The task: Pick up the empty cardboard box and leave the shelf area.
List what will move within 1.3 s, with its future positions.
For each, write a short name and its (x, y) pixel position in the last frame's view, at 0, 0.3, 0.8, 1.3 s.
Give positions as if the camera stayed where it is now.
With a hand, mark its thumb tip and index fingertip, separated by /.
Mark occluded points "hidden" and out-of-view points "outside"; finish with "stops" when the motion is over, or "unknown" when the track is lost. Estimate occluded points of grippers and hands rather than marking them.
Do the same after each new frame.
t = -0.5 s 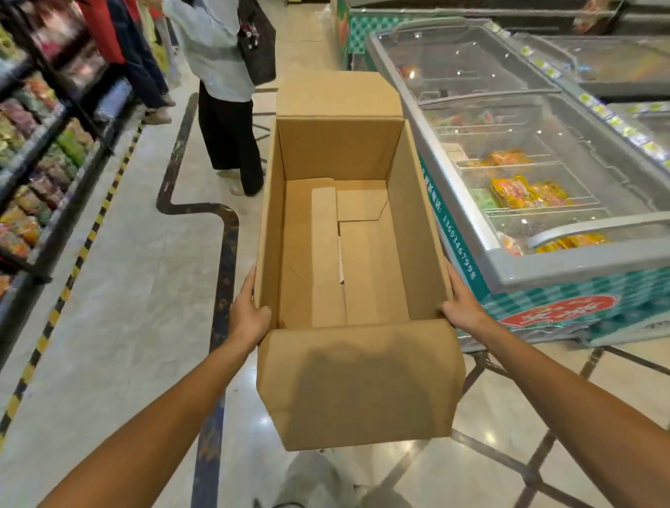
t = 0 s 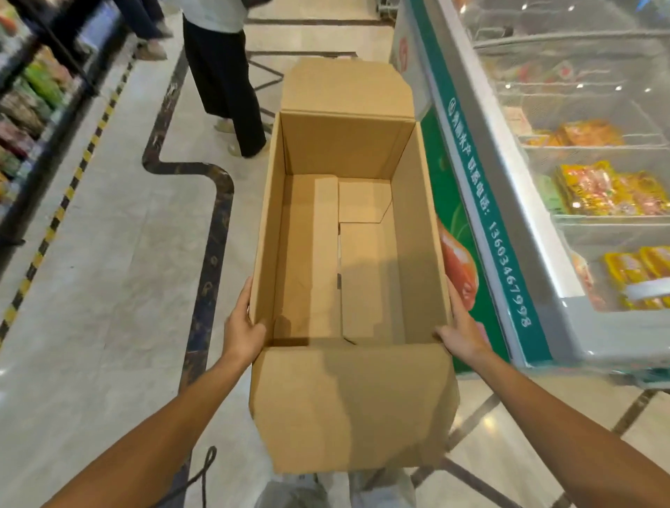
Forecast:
empty open cardboard box: (351, 257) (359, 274) (360, 296) (359, 295)
left hand: (262, 320)/(249, 277) (303, 320)/(292, 292) (315, 332)/(309, 309) (320, 336)/(309, 314)
right hand: (438, 332)/(444, 279) (422, 331)/(429, 292) (405, 337)/(410, 308) (399, 338)/(408, 310)

